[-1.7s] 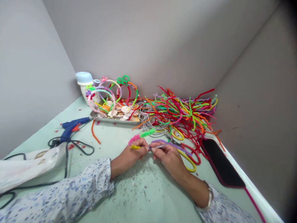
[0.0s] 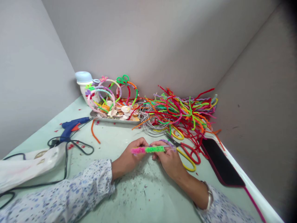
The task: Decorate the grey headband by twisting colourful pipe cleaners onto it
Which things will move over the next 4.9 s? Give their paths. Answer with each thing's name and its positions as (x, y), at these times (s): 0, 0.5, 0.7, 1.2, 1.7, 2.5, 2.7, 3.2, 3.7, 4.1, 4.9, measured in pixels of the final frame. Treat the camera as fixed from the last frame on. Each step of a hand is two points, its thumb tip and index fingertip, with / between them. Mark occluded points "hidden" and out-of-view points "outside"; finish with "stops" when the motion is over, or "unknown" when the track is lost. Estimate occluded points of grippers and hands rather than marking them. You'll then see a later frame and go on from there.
grey headband with yellow, pink and green wrapping: (146, 150) (147, 155) (147, 154) (146, 152) (144, 157) (139, 134) (141, 134) (129, 125) (129, 124) (133, 118) (135, 120)
purple pipe cleaner: (166, 142) (164, 144) (165, 145) (165, 146) (164, 145) (157, 152) (156, 153) (156, 145) (171, 151) stops
left hand: (150, 149)/(148, 151) (151, 147)/(147, 151) (151, 148)/(147, 151) (151, 151)/(147, 152) (151, 146)/(148, 150) (151, 144)/(149, 151) (151, 145)/(150, 151) (146, 139)/(144, 143) (149, 144)/(148, 149) (150, 145)/(149, 150) (149, 148)/(148, 150)
right hand: (154, 146)/(150, 146) (154, 146)/(152, 150) (155, 146)/(153, 151) (155, 147)/(154, 151) (155, 145)/(154, 150) (159, 145)/(158, 144) (159, 145)/(159, 145) (159, 150)/(159, 146) (155, 149)/(151, 148) (155, 149)/(151, 148) (154, 148)/(153, 150)

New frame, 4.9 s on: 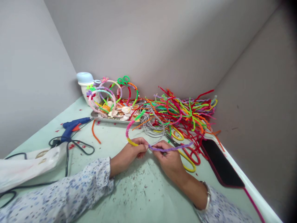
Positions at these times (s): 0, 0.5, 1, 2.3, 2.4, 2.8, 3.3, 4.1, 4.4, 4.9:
grey headband with yellow, pink and green wrapping: (135, 120) (136, 127) (141, 139) (142, 146) (142, 144) (146, 147) (141, 147) (140, 135) (141, 136) (138, 136)
purple pipe cleaner: (170, 150) (166, 143) (172, 152) (174, 153) (173, 153) (173, 153) (174, 155) (167, 143) (163, 141) (156, 140)
right hand: (153, 148)/(152, 150) (153, 149)/(152, 147) (153, 150)/(155, 154) (154, 148)/(156, 152) (154, 148)/(156, 151) (155, 149)/(157, 153) (154, 150)/(157, 151) (155, 144)/(150, 144) (154, 146)/(151, 140) (154, 147)/(154, 137)

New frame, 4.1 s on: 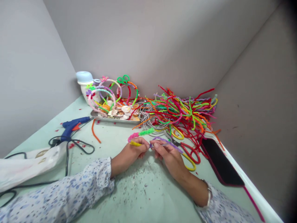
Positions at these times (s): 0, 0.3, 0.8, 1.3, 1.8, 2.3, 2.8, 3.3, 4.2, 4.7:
grey headband with yellow, pink and green wrapping: (140, 134) (141, 136) (138, 136) (145, 142) (137, 142) (137, 143) (137, 137) (139, 143) (141, 149) (142, 144)
purple pipe cleaner: (167, 142) (163, 140) (156, 139) (160, 134) (161, 135) (162, 134) (161, 131) (161, 138) (162, 148) (163, 167)
right hand: (155, 144)/(151, 144) (154, 145)/(151, 140) (154, 147)/(154, 136) (155, 144)/(156, 150) (154, 147)/(153, 149) (155, 146)/(154, 148) (154, 146)/(153, 142) (154, 146)/(150, 142) (156, 144)/(152, 146) (154, 143)/(152, 147)

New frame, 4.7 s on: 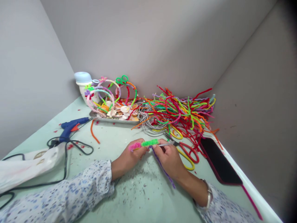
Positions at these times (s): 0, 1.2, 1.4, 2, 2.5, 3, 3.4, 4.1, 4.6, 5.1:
grey headband with yellow, pink and green wrapping: (142, 144) (144, 150) (145, 150) (145, 150) (144, 149) (135, 134) (133, 132) (136, 135) (138, 138) (142, 145)
purple pipe cleaner: (163, 168) (162, 170) (162, 168) (163, 167) (162, 167) (161, 161) (158, 158) (154, 142) (152, 133) (152, 133)
right hand: (154, 144)/(152, 148) (155, 145)/(154, 150) (156, 146)/(155, 151) (156, 145)/(157, 153) (155, 145)/(157, 154) (154, 146)/(150, 145) (154, 146)/(150, 147) (154, 146)/(152, 151) (153, 145)/(151, 149) (153, 145)/(151, 147)

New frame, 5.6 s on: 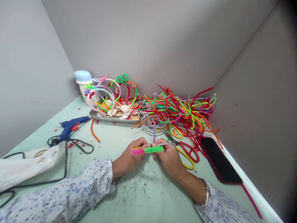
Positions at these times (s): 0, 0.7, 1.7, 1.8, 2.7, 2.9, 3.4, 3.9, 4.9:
grey headband with yellow, pink and green wrapping: (145, 151) (147, 150) (150, 149) (149, 156) (134, 138) (133, 138) (139, 139) (141, 138) (139, 144)
left hand: (151, 145)/(147, 151) (152, 146)/(146, 152) (152, 147)/(148, 152) (151, 146)/(148, 150) (148, 143)/(147, 148) (147, 145)/(146, 148) (147, 140)/(146, 149) (150, 141)/(146, 152) (148, 144)/(145, 152)
right hand: (153, 144)/(153, 148) (155, 143)/(155, 150) (155, 143)/(155, 150) (155, 144)/(154, 150) (155, 150)/(154, 148) (156, 151)/(153, 150) (157, 146)/(157, 147) (156, 147)/(152, 144) (156, 144)/(152, 144)

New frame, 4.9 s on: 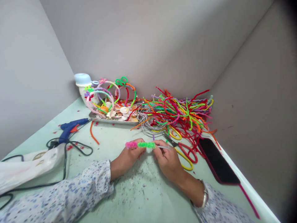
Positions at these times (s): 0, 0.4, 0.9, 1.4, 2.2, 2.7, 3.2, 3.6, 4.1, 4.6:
grey headband with yellow, pink and green wrapping: (138, 145) (137, 146) (137, 149) (137, 148) (138, 147) (139, 146) (139, 147) (136, 146) (126, 133) (131, 130)
purple pipe cleaner: (153, 139) (153, 140) (151, 145) (151, 145) (152, 149) (153, 152) (152, 154) (151, 153) (150, 147) (152, 157)
left hand: (146, 145)/(143, 153) (146, 145)/(144, 153) (147, 143)/(143, 153) (147, 143)/(143, 153) (147, 144)/(144, 153) (146, 146)/(144, 152) (146, 144)/(144, 152) (146, 143)/(144, 152) (145, 140)/(142, 148) (147, 142)/(143, 150)
right hand: (154, 146)/(150, 145) (154, 146)/(151, 146) (154, 144)/(151, 148) (154, 144)/(151, 148) (154, 144)/(154, 152) (154, 144)/(158, 155) (153, 143)/(156, 155) (154, 144)/(155, 156) (153, 147)/(148, 147) (153, 147)/(151, 142)

